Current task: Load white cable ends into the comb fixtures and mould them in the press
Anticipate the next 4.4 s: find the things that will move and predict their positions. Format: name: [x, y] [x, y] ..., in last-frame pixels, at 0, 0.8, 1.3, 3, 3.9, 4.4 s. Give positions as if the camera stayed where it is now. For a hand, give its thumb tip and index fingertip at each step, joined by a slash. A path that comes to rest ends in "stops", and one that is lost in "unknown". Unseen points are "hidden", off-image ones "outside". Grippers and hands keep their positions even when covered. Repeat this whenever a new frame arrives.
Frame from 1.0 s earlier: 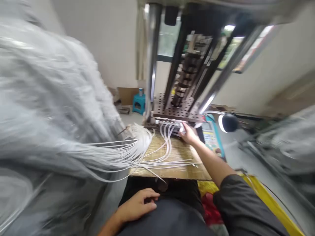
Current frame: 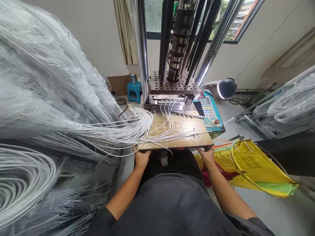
bunch of white cables with green tips: [181, 135] [181, 135] [181, 135] hidden [188, 136] [190, 134]
left hand: [151, 148]/[138, 140] [153, 147]/[137, 142] [152, 146]/[139, 142] [111, 175]/[122, 170] [190, 144]/[193, 137] [190, 138]/[191, 136]

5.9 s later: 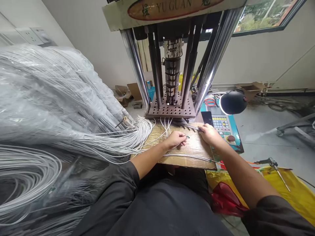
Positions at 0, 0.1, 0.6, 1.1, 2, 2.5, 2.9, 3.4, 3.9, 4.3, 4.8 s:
metal comb fixture bar: [193, 128] [191, 129] [187, 133] stops
bunch of white cables with green tips: [184, 138] [184, 138] [186, 144] [186, 143] [186, 144] [186, 143] [186, 142] [186, 142] [183, 141] stops
right hand: [201, 132]/[198, 128] [199, 134]/[196, 132] [192, 140]/[189, 134] [193, 140]/[188, 133] [192, 142]/[189, 133] [190, 142]/[188, 133] stops

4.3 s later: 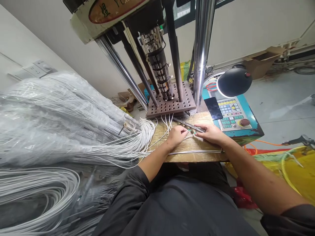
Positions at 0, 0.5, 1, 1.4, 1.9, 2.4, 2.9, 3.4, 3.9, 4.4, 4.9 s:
left hand: [188, 132]/[188, 133] [189, 133]/[190, 134] [189, 133]/[190, 134] [188, 132]/[189, 133] [190, 133]/[190, 133] [184, 126]/[184, 128] [184, 130]/[186, 132] [184, 130]/[186, 131] [183, 130]/[185, 132] stops

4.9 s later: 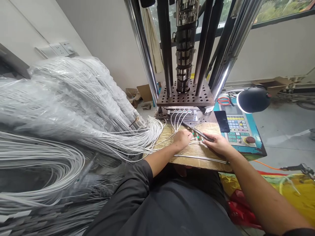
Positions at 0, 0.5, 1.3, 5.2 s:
metal comb fixture bar: [180, 111] [180, 111] [180, 111] [213, 130]
bunch of four white cables: [176, 123] [176, 123] [176, 123] [155, 130]
left hand: [191, 134]/[191, 139] [197, 139]/[193, 137] [196, 140]/[193, 139] [157, 111]/[156, 111]
right hand: [203, 141]/[201, 134] [204, 142]/[203, 135] [203, 143]/[202, 136] [228, 137]/[227, 138]

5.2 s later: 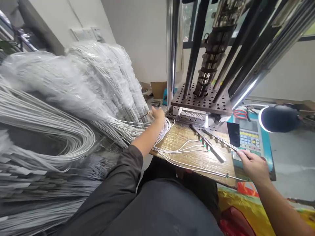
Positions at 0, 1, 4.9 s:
metal comb fixture bar: [207, 143] [210, 144] [195, 117]
bunch of white cables with green tips: [191, 146] [194, 148] [190, 122]
left hand: [170, 110]/[169, 109] [201, 142]/[204, 136] [188, 116]/[190, 118]
right hand: [239, 151]/[237, 153] [210, 149]/[211, 144] [195, 111]/[195, 108]

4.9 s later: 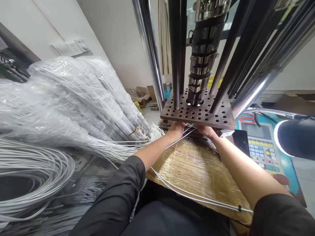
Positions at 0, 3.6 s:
bunch of white cables with green tips: [186, 133] [172, 142]
left hand: [183, 126]/[186, 127] [154, 178]/[143, 165]
right hand: [190, 121]/[190, 117] [213, 205]/[224, 197]

